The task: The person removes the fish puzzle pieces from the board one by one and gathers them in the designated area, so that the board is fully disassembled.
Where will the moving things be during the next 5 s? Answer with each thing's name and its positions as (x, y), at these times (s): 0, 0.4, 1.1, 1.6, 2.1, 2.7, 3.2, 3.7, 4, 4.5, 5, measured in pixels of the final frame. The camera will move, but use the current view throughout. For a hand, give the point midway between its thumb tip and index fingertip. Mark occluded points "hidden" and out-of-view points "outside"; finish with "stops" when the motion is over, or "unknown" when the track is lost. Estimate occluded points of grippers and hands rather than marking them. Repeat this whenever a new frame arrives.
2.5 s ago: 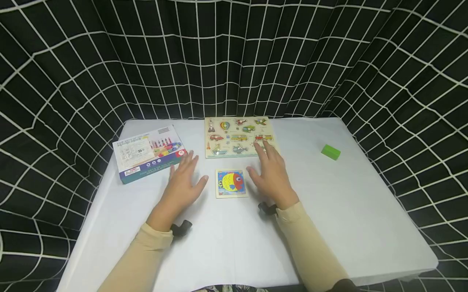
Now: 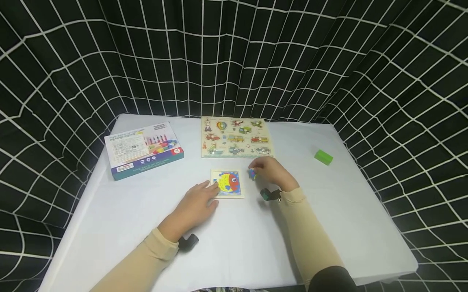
yellow, blue and red edge puzzle piece: (227, 175) (227, 175) (225, 176) (224, 177) (225, 176) (229, 176) (265, 176) stops
right hand: (256, 169) (256, 174) (228, 175) (226, 177) (228, 176) (235, 174) (270, 173) (270, 174) (263, 169) (236, 180) (236, 180)

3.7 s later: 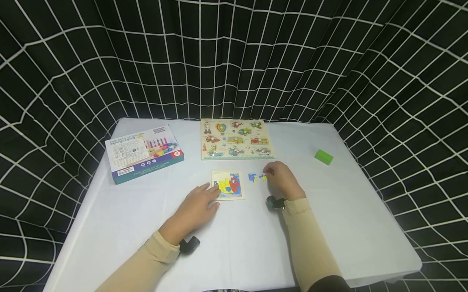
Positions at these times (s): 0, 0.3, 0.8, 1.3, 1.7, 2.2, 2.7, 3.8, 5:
blue corner puzzle piece with red patch: (235, 177) (235, 177) (235, 177) (235, 176) (234, 177) (235, 178) (280, 173) hidden (280, 177)
right hand: (270, 174) (263, 170) (236, 181) (236, 181) (236, 181) (241, 178) (285, 169) (271, 165) (222, 185)

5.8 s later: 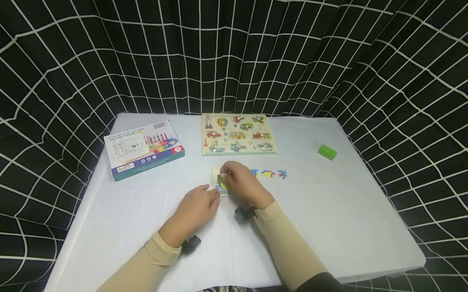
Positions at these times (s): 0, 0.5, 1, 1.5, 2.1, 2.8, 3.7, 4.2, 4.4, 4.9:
fish tail puzzle piece: (222, 178) (259, 183) (257, 184) hidden hidden hidden (258, 184) stops
yellow fish body puzzle piece: (229, 182) (229, 182) (229, 182) (229, 182) (229, 180) (232, 181) (271, 184) stops
right hand: (230, 175) (265, 179) (265, 184) (246, 178) (233, 179) (238, 180) (279, 179) (278, 182) (274, 181) (239, 182)

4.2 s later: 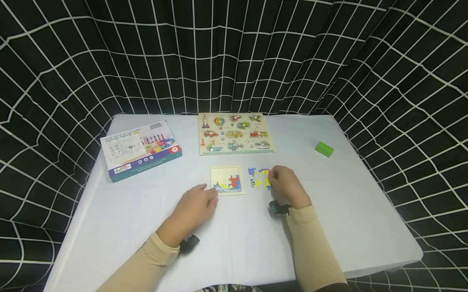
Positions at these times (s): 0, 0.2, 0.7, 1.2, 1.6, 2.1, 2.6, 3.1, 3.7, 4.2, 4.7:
red fish head puzzle piece: (235, 180) (235, 180) (234, 180) (233, 180) (234, 181) (270, 171) (281, 182) stops
right hand: (275, 180) (272, 179) (236, 181) (237, 181) (239, 181) (273, 169) (284, 181) (285, 179) (229, 182) (223, 186) (224, 185)

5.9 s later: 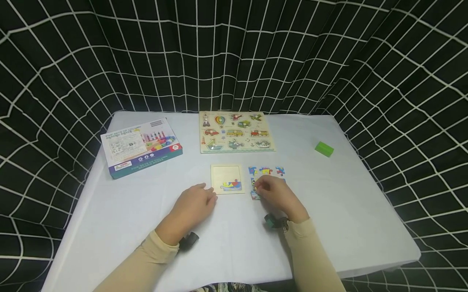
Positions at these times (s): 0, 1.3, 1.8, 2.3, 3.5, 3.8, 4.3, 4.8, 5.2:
blue and yellow fish belly puzzle piece: (228, 187) (226, 187) (226, 186) (227, 186) (270, 195) (269, 195) hidden hidden hidden
right hand: (261, 190) (231, 187) (231, 187) (234, 186) (275, 194) (275, 193) (241, 186) stops

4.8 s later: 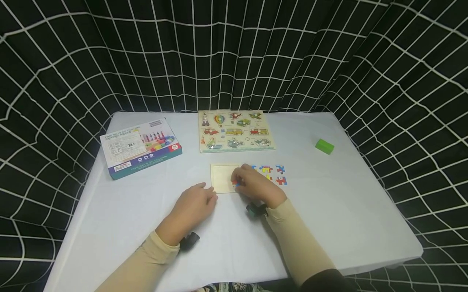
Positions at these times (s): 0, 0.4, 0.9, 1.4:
blue and red corner puzzle piece: (238, 182) (237, 181) (247, 181) (287, 189)
right hand: (240, 186) (241, 186) (251, 180) (290, 186)

